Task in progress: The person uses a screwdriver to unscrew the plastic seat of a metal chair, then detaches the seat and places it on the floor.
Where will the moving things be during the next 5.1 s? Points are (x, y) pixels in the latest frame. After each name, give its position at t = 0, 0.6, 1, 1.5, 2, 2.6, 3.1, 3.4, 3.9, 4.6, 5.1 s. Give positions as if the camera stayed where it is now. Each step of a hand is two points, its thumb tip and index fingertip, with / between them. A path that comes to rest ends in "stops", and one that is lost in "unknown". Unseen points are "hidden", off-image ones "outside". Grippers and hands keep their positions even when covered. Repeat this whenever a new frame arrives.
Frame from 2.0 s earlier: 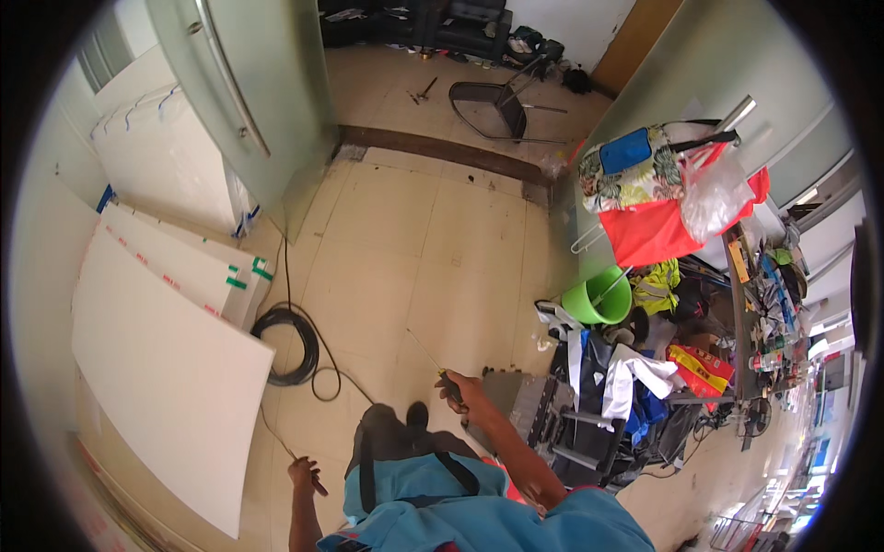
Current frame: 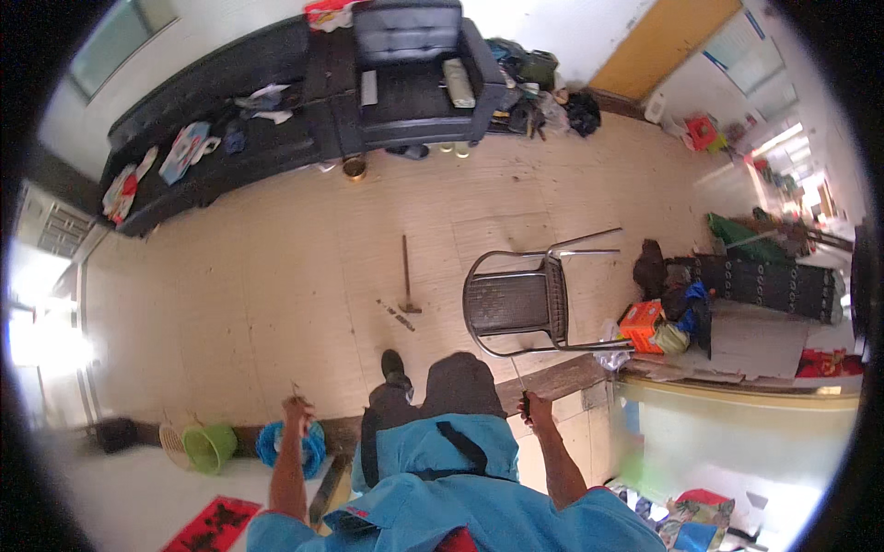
black and yellow screwdriver: (526, 406) (527, 231) (543, 231) (494, 245) (459, 241) (435, 280) (411, 294) (436, 305) (452, 313) (441, 285) (444, 281)
small red-handled screwdriver: (297, 402) (419, 184) (492, 191) (469, 190) (446, 150) (458, 262) (423, 287) (420, 299) stops
left hand: (304, 398)/(308, 401) (427, 188)/(425, 193) (496, 194)/(492, 200) (467, 191)/(462, 191) (438, 145)/(439, 146) (454, 258)/(453, 259) (425, 287)/(427, 292) (448, 289)/(446, 289) (463, 288)/(473, 288) (459, 279)/(461, 284) (461, 279)/(461, 282)
right hand: (528, 390)/(522, 402) (535, 223)/(525, 233) (551, 229)/(537, 232) (497, 249)/(488, 240) (457, 245)/(458, 234) (434, 283)/(436, 275) (411, 294)/(413, 289) (434, 301)/(433, 305) (452, 312)/(453, 317) (440, 286)/(440, 289) (442, 282)/(442, 284)

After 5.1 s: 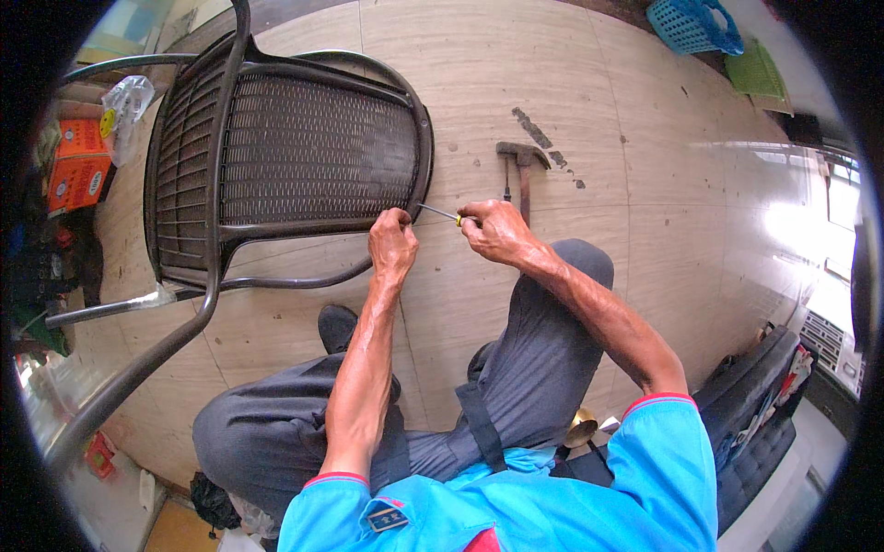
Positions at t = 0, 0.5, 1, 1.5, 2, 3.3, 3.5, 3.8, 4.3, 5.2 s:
black and yellow screwdriver: (461, 221) (461, 218) (460, 218) (447, 205) (409, 211) (429, 210) (430, 210) (437, 214) stops
metal chair with dark plastic seat: (274, 159) (274, 161) (275, 159) (276, 158) (264, 161) (262, 185) stops
left hand: (405, 225)/(405, 219) (405, 224)/(405, 219) (407, 224)/(406, 218) (417, 238)/(415, 231) (407, 230)/(405, 229) (413, 202)/(428, 211) (423, 196)/(440, 199) stops
right hand: (468, 220)/(463, 214) (468, 217)/(462, 212) (465, 221)/(463, 219) (457, 206)/(464, 206) (428, 225)/(426, 218) (432, 224)/(438, 219) (437, 223)/(444, 220) (439, 215)/(444, 221) (442, 212)/(445, 233) (447, 208)/(447, 224)

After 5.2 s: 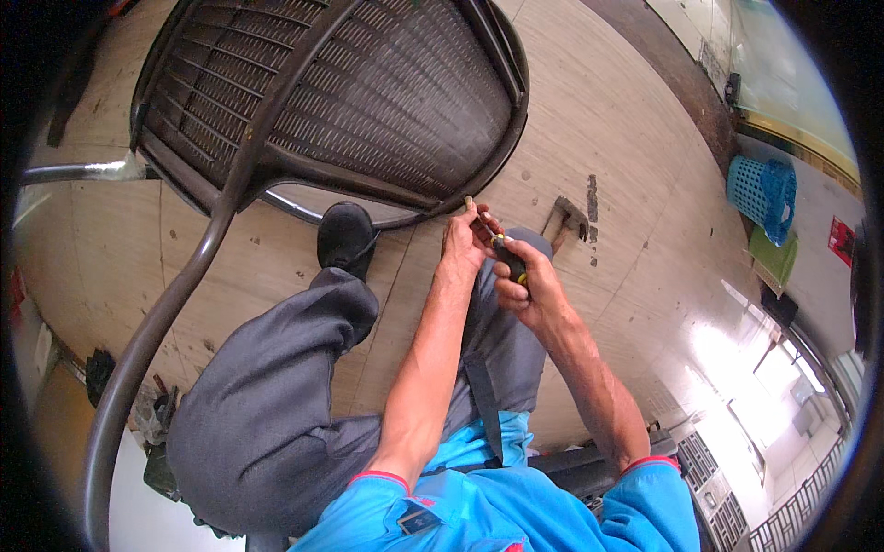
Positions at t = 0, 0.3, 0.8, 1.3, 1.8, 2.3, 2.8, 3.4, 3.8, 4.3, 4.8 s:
black and yellow screwdriver: (500, 244) (505, 231) (489, 226) (496, 241) (504, 238) (496, 235) (506, 230) stops
right hand: (508, 241)/(500, 256) (508, 236)/(512, 238) (499, 257)/(503, 241) (502, 238)/(489, 251) (506, 250)/(509, 235) (498, 239)/(507, 244) (517, 247)/(523, 241) (520, 249)/(529, 235) (517, 242)/(533, 231) (529, 253)/(528, 232) (518, 254)/(533, 242)

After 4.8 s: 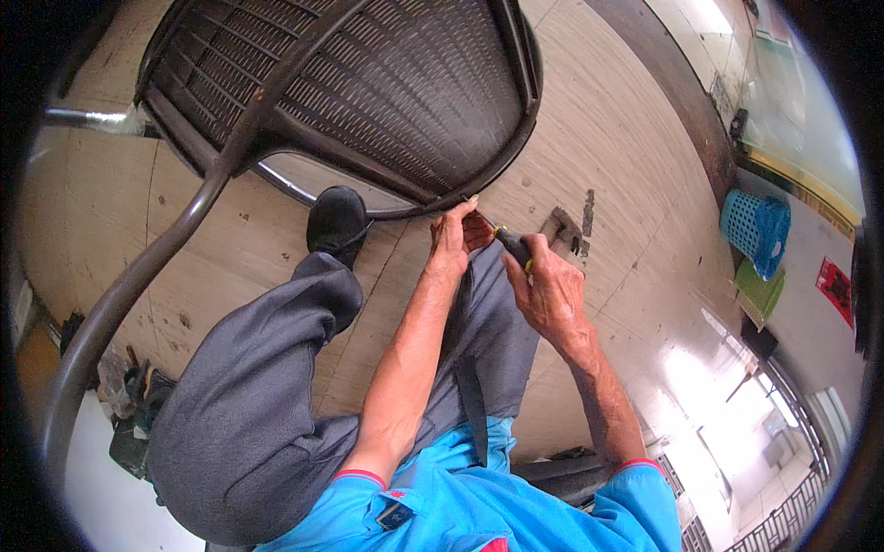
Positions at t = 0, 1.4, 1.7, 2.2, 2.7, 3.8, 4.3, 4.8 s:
black and yellow screwdriver: (504, 235) (510, 236) (511, 237) (511, 235) (510, 239) (522, 251) (570, 250) (586, 268)
left hand: (473, 197)/(478, 212) (458, 198)/(467, 210) (453, 195)/(458, 206) (455, 192)/(459, 201) (453, 196)/(460, 198) (462, 196)/(477, 197) (478, 216)/(472, 222) (522, 200)/(516, 196)
right hand: (512, 259)/(528, 248) (523, 263)/(539, 240) (521, 269)/(532, 240) (517, 255)/(540, 225) (516, 252)/(542, 229) (527, 267)/(544, 246) (580, 263)/(584, 258) (595, 278)/(593, 276)

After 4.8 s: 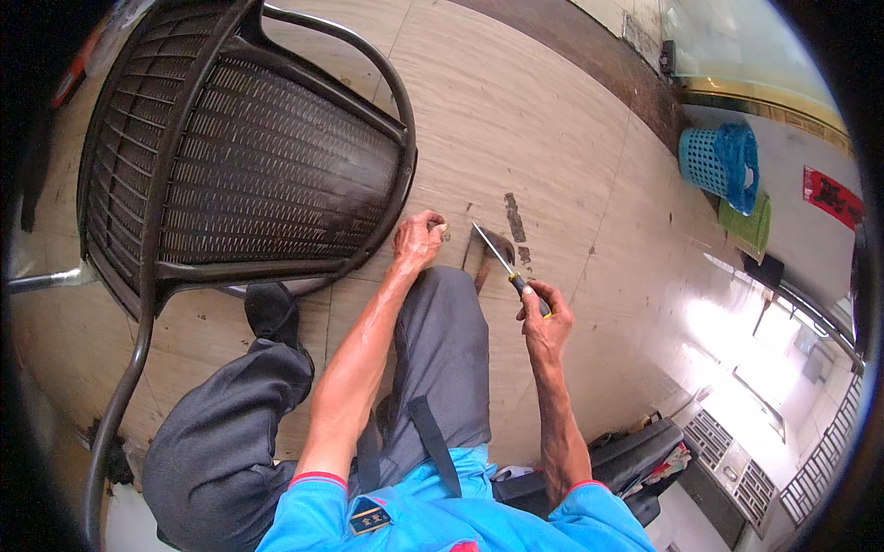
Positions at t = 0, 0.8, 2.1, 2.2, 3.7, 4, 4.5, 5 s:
black and yellow screwdriver: (517, 280) (460, 201) (429, 181) (430, 182) (444, 167) (443, 172) (455, 194) (452, 187)
left hand: (441, 227)/(437, 223) (395, 228)/(391, 218) (433, 163)/(444, 169) (432, 165)/(443, 170) (434, 161)/(452, 166) (436, 166)/(450, 170) (444, 175)/(458, 181) (441, 172)/(458, 173)
right hand: (527, 289)/(529, 286) (472, 206)/(478, 199) (449, 202)/(448, 193) (450, 204)/(449, 195) (445, 180)/(485, 193) (450, 168)/(479, 210) (473, 221)/(489, 202) (463, 201)/(495, 205)

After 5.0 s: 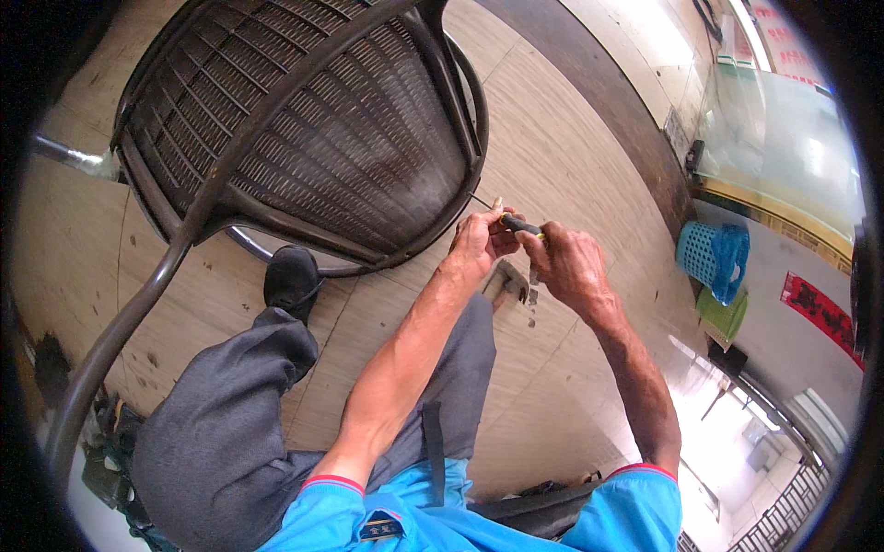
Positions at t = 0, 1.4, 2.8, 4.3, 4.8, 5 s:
right hand: (524, 236)/(545, 248) (530, 249)/(536, 228) (535, 248)/(545, 229) (530, 248)/(539, 223) (535, 258)/(530, 225) (530, 251)/(539, 229)

